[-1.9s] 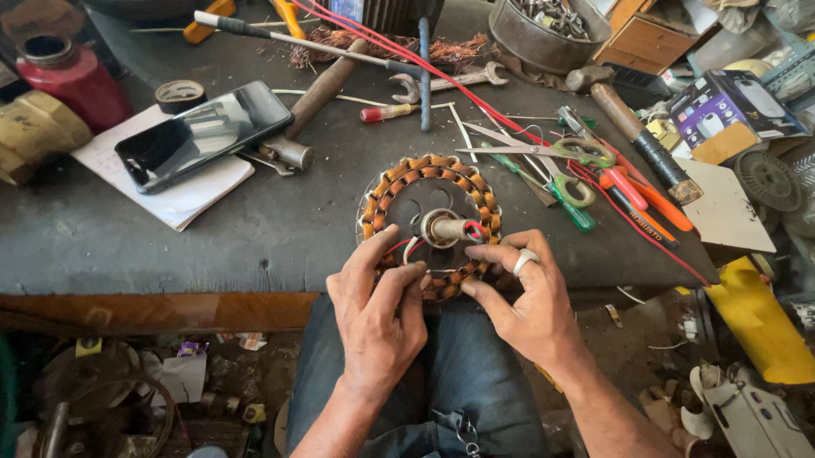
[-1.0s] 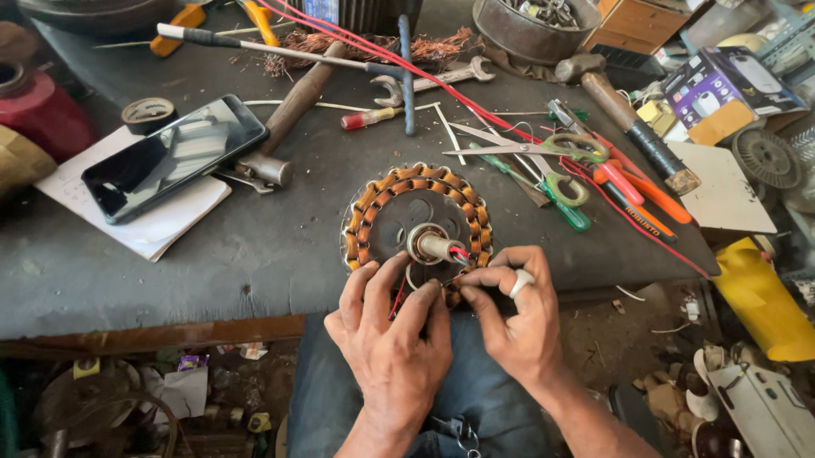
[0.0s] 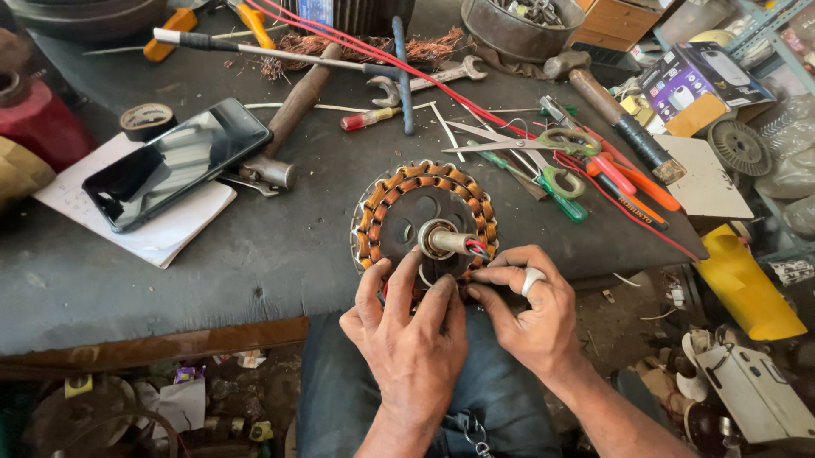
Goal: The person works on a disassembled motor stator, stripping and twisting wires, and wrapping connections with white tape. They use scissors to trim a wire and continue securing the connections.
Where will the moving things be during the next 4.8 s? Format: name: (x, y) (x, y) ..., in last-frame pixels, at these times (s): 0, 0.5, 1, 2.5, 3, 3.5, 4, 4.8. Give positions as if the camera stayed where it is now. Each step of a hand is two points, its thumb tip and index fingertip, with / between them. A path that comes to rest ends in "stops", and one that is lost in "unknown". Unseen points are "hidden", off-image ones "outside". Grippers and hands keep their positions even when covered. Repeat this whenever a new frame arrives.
right hand: (474, 287)/(480, 271) (472, 278)/(474, 274) (480, 282)/(471, 282) (468, 282)/(475, 272) (493, 280)/(489, 277) (472, 276)/(474, 278) (482, 283)/(476, 275) (467, 284)/(468, 283)

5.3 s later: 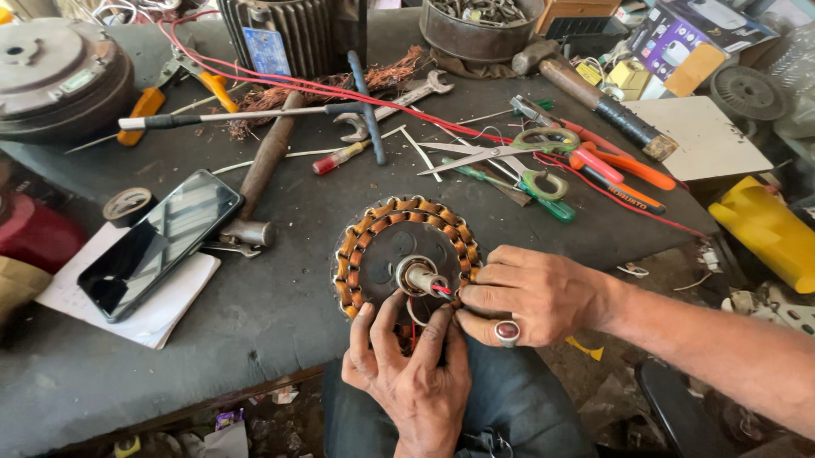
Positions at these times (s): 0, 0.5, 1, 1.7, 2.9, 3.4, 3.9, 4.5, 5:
right hand: (484, 326)/(465, 313) (468, 312)/(469, 309) (483, 325)/(464, 312) (477, 290)/(466, 277) (486, 318)/(474, 304) (471, 315)/(460, 301) (472, 304)/(472, 283) (473, 320)/(454, 308) (471, 319)/(457, 299)

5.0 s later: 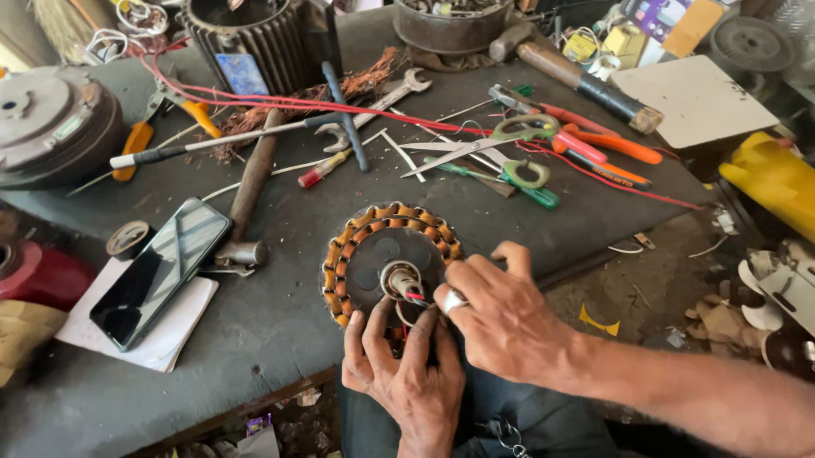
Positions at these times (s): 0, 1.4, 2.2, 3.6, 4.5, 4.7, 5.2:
left hand: (437, 324)/(432, 312) (391, 312)/(384, 290) (385, 301)/(363, 281) (393, 303)/(391, 290) stops
right hand: (457, 314)/(442, 295) (406, 329)/(419, 308) (413, 323)/(421, 308) (405, 316)/(415, 301) (453, 322)/(448, 300) (452, 323)/(449, 296) (431, 320)/(428, 308)

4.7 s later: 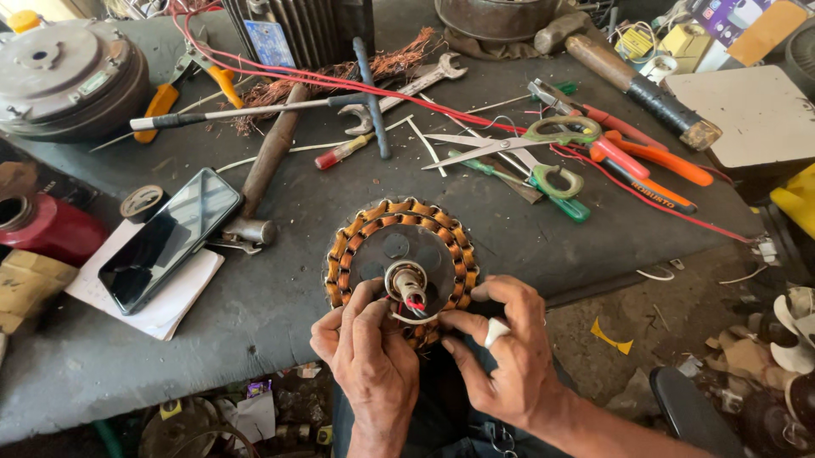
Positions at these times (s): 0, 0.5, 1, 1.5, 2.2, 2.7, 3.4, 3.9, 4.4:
left hand: (389, 313)/(386, 301) (387, 314)/(387, 298) (387, 311)/(386, 298) (411, 327)/(405, 309) (397, 318)/(401, 305) (387, 317)/(391, 306) (416, 337)/(403, 331) (423, 324)/(431, 310) (407, 363)/(427, 320)
right hand: (451, 340)/(451, 312) (428, 336)/(426, 326) (446, 339)/(448, 313) (451, 348)/(446, 316) (438, 325)/(437, 309) (439, 342)/(435, 310) (441, 340)/(435, 322) (444, 317)/(435, 300) (480, 303)/(468, 287)

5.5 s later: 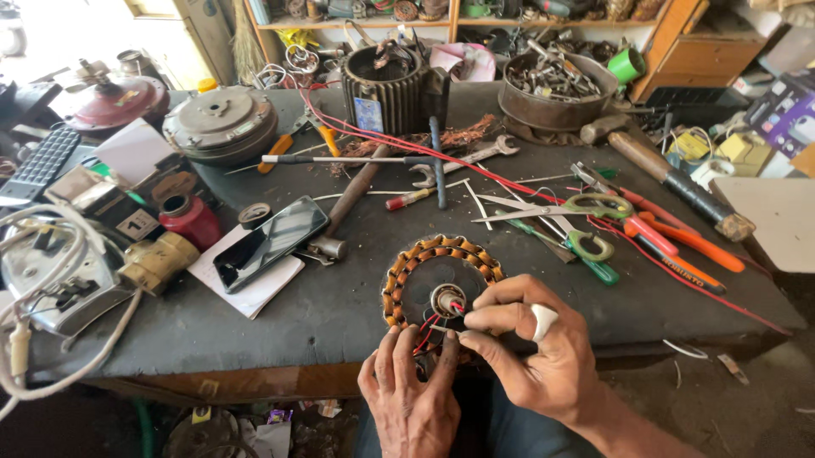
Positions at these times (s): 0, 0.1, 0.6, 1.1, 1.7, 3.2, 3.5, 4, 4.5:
copper-wound motor stator with lead wires: (443, 293) (442, 295) (434, 299) (429, 309) (437, 307) (448, 295) stops
left hand: (434, 369)/(450, 333) (435, 372)/(449, 337) (436, 379)/(445, 337) (438, 383)/(439, 338) (440, 382)/(442, 337) (435, 359)/(434, 323) (425, 361)/(427, 321) (445, 358)/(453, 325) (423, 337)/(424, 320)
right hand: (469, 329)/(478, 315) (464, 326)/(473, 309) (457, 321)/(459, 310) (468, 318)/(461, 308) (464, 298)/(483, 250) (475, 375)/(463, 326) (484, 370)/(464, 325) (487, 372)/(473, 324) (488, 375)/(468, 331)

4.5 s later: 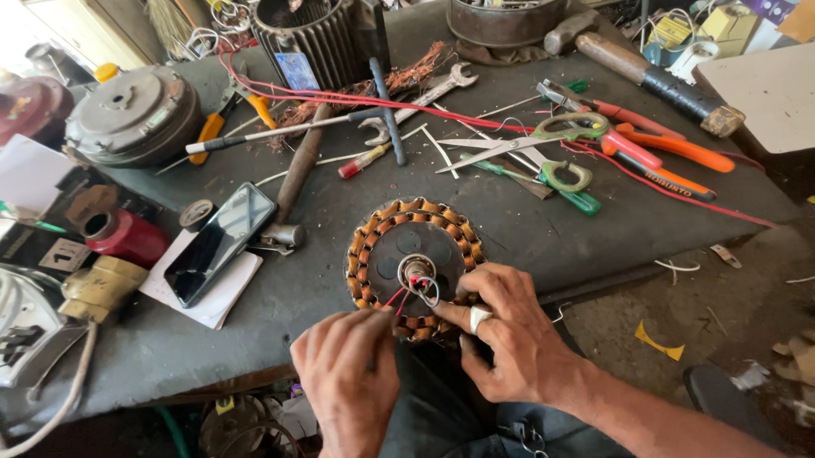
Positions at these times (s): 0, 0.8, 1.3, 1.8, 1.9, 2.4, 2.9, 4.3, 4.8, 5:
green-handled scissors: (523, 142) (523, 142) (523, 142) (523, 142) (523, 142) (523, 142) (523, 142) (536, 114) (554, 117) (572, 120)
short white insulating sleeve: (441, 153) (441, 153) (441, 153) (441, 153) (441, 153) (441, 153) (441, 153) (462, 152) (455, 154) (456, 157)
left hand: (389, 321)/(384, 306) (422, 325)/(412, 316) (446, 314)/(444, 305) (441, 322)/(443, 304) (439, 320)/(439, 299) (448, 315)/(443, 306) (452, 316)/(449, 305) (440, 139)/(450, 139) (422, 145)/(440, 135) (432, 149)/(442, 142)
right hand: (468, 343)/(439, 304) (450, 326)/(445, 311) (451, 320)/(454, 311) (461, 312)/(468, 307) (480, 304)/(464, 288) (445, 329)/(445, 317) (447, 330)/(466, 322) (602, 183)/(565, 125) (590, 167)/(579, 138) (605, 155)/(608, 141)

